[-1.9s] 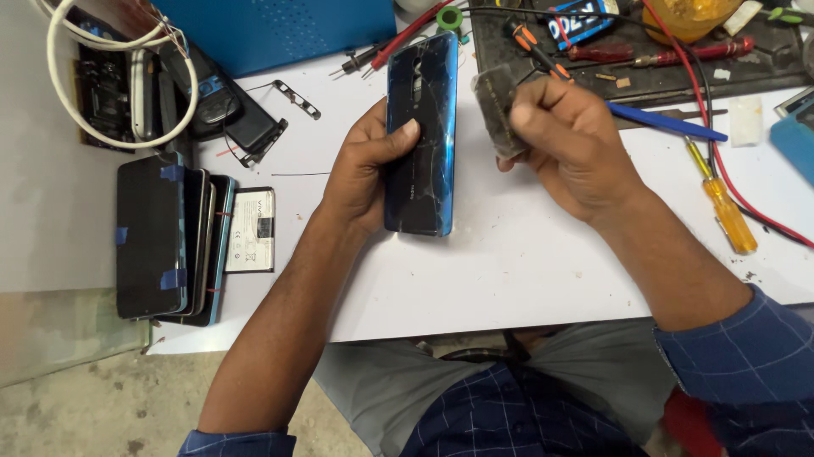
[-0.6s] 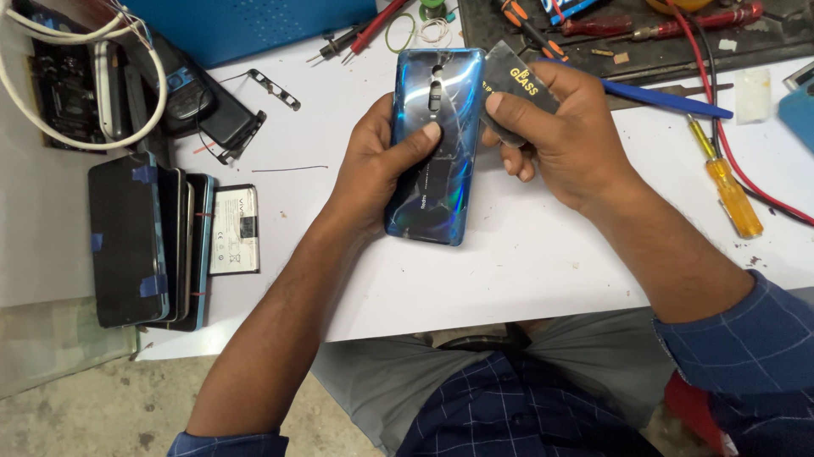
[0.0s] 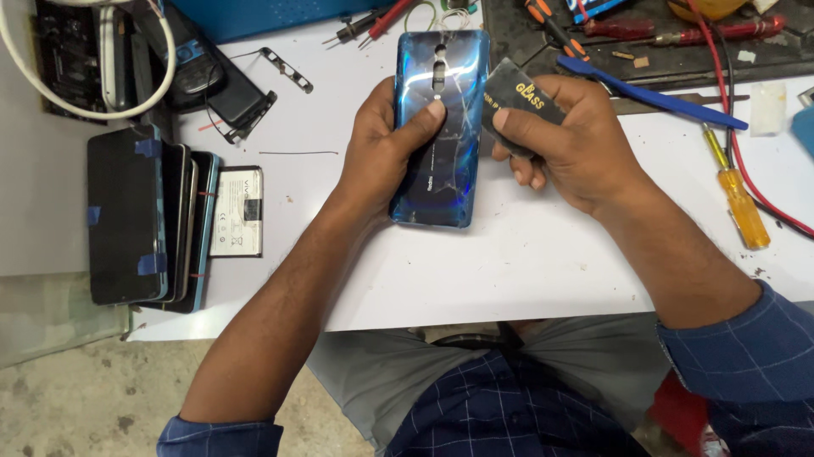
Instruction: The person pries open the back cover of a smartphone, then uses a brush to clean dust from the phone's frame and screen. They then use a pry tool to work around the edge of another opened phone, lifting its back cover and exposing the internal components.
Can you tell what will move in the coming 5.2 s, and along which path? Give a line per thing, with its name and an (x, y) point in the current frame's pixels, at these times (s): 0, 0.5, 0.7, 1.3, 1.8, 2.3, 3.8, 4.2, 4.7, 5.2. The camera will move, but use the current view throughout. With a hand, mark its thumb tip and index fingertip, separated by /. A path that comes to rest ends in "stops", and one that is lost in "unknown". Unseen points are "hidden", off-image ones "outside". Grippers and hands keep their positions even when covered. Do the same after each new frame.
blue smartphone: (439, 129) (430, 118) (416, 108) (399, 99) (406, 95) (416, 87) (415, 72) (412, 73) (431, 74) (436, 195)
black pry card marked GLASS: (520, 107) (509, 128) (499, 147) (492, 154) (511, 142) (538, 115) (515, 119) (516, 120) (537, 121) (544, 164)
left hand: (440, 104)/(436, 91) (429, 93)/(425, 79) (412, 86)/(411, 74) (392, 71)/(389, 68) (403, 73)/(398, 67) (408, 82)/(409, 90) (397, 68)/(414, 79) (394, 69)/(408, 78) (401, 72)/(416, 80) (432, 180)/(436, 179)
right hand: (501, 117)/(502, 122) (489, 141)/(490, 144) (478, 161)/(481, 164) (470, 169)/(471, 172) (484, 160)/(483, 153) (518, 120)/(517, 123) (513, 100)/(504, 125) (499, 109)/(496, 128) (510, 108)/(503, 109) (517, 179)/(515, 178)

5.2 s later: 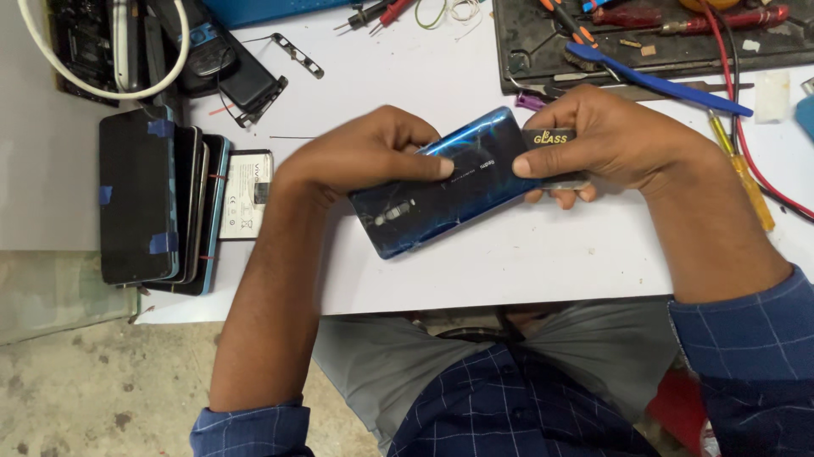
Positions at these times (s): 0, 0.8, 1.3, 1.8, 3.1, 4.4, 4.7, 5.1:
blue smartphone: (443, 183) (449, 115) (453, 107) (448, 90) (401, 68) (423, 59) (406, 52) (417, 58)
black pry card marked GLASS: (551, 152) (537, 67) (540, 55) (516, 91) (474, 143) (525, 102) (488, 122) (484, 126)
left hand: (440, 166)/(443, 167) (441, 98)/(435, 122) (444, 89)/(452, 106) (430, 74)/(443, 94) (373, 47)/(397, 63) (415, 66)/(426, 71) (398, 57)/(408, 63) (411, 61)/(421, 65)
right hand: (524, 166)/(521, 167) (535, 83)/(529, 85) (535, 76)/(532, 85) (513, 111)/(518, 123) (487, 147)/(491, 165) (530, 91)/(530, 114) (505, 115)/(508, 138) (495, 119)/(500, 144)

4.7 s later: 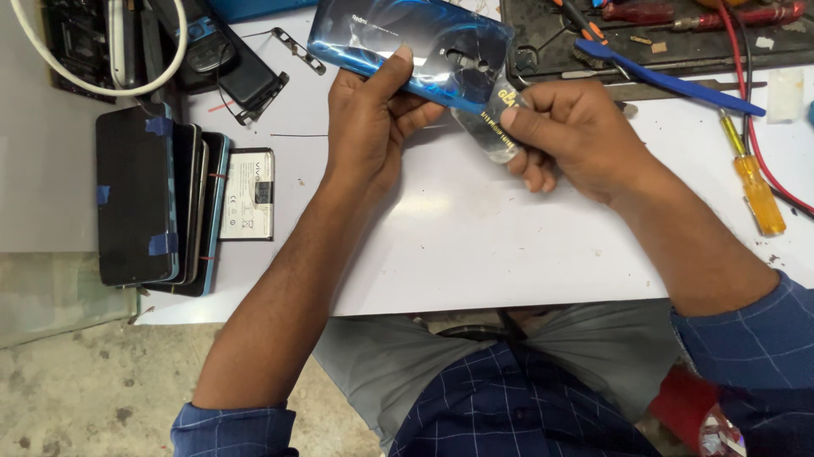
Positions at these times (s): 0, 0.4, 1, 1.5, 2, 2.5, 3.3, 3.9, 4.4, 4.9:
blue smartphone: (411, 47) (421, 54) (422, 52) (441, 66) (469, 87) (447, 82) (439, 74) (465, 63) (464, 64) (459, 74)
black pry card marked GLASS: (493, 121) (490, 125) (522, 95) (537, 76) (551, 60) (592, 20) (593, 36) stops
left hand: (403, 52)/(412, 59) (416, 57)/(426, 61) (415, 58)/(417, 52) (434, 69)/(434, 68) (458, 91)/(456, 84) (430, 78)/(443, 68) (408, 56)/(445, 66) (453, 72)/(439, 21) (460, 78)/(433, 23) (438, 55)/(450, 28)
right hand: (511, 113)/(514, 136) (501, 117)/(505, 142) (538, 73)/(543, 107) (563, 55)/(562, 91) (586, 34)/(573, 68) (623, 18)/(617, 20) (471, 168)/(487, 79) (483, 157)/(503, 73) (491, 151)/(500, 78) (510, 135)/(503, 78)

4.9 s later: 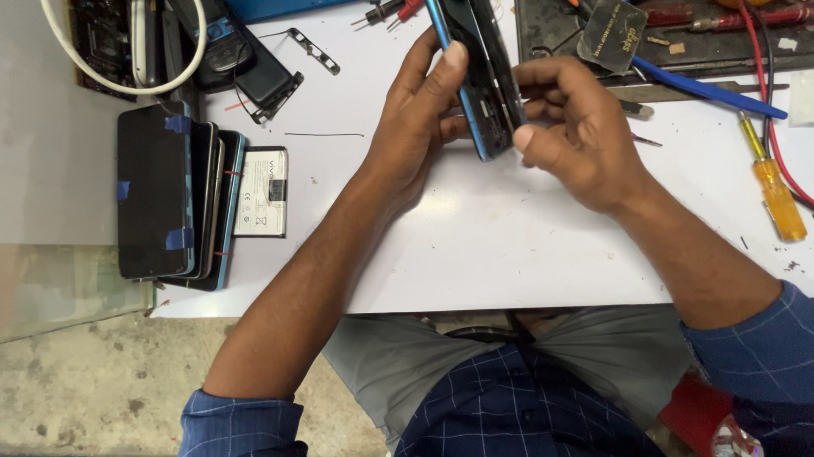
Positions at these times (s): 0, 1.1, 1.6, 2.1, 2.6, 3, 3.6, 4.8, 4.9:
blue smartphone: (473, 74) (425, 49) (392, 41) (364, 43) (421, 80) (488, 135) (515, 157) (486, 170) (489, 174)
phone back cover: (501, 63) (572, 14) (540, 34) (460, 75) (397, 69) stops
left hand: (453, 55)/(464, 27) (422, 44)/(447, 30) (387, 27)/(403, 20) (357, 20)/(372, 6) (419, 68)/(429, 29) (473, 162)/(495, 125) (472, 167)/(488, 135) (462, 154)/(463, 137) (463, 154)/(465, 139)
right hand: (523, 135)/(518, 78) (658, 21)/(554, 30) (614, 34)/(522, 45) (529, 18)/(476, 68) outside/(528, 20) (603, 82)/(557, 97) (602, 162)/(588, 153) (580, 171)/(580, 125) (590, 167)/(589, 123)

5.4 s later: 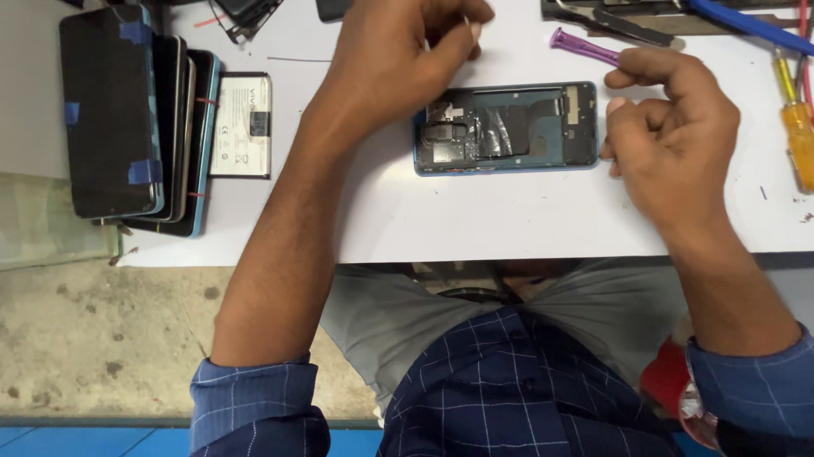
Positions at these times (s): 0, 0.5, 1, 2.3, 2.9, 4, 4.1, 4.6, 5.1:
blue smartphone: (506, 128) (506, 128) (516, 117) (517, 116) (539, 130) (531, 135) (529, 135) (535, 137) (542, 131)
purple precision screwdriver: (598, 52) (598, 52) (598, 52) (622, 47) (581, 75) (560, 105) (563, 109) (584, 122) (633, 78)
right hand: (622, 106)/(625, 64) (630, 89)/(642, 65) (545, 162)/(568, 77) (650, 67)/(657, 55) (537, 118)/(552, 97) (555, 133)/(558, 116) (557, 133)/(560, 116) (582, 133)/(585, 129) (636, 63)/(631, 83)

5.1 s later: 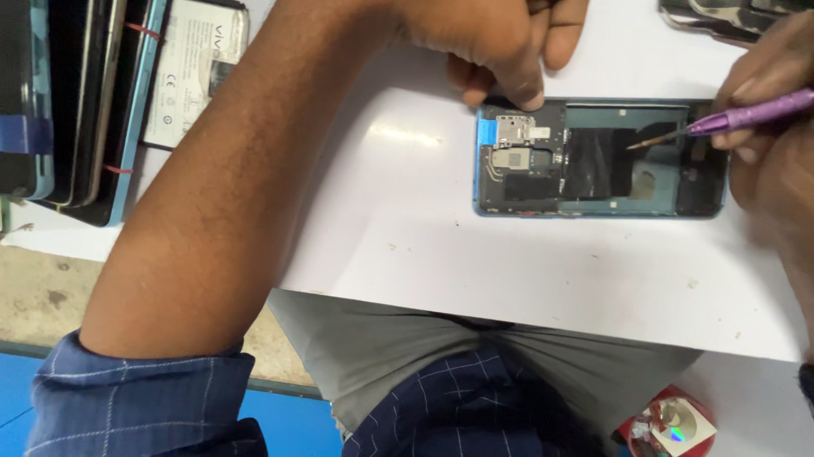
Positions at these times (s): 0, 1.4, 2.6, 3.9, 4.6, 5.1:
blue smartphone: (600, 157) (601, 151) (601, 150) (616, 105) (610, 105) (603, 102)
purple precision screwdriver: (744, 117) (717, 169) (692, 175) (722, 109) (638, 152) (620, 150)
left hand: (534, 98)/(533, 64) (546, 95)/(551, 47) (540, 103)/(547, 54) (590, 169)/(578, 144) (534, 95)/(583, 74) (530, 94)/(575, 75)
right hand: (737, 92)/(715, 112) (641, 175)/(656, 153) (598, 198)/(607, 180) (638, 150)/(665, 110) (674, 142)/(756, 144) (654, 161)/(723, 131)

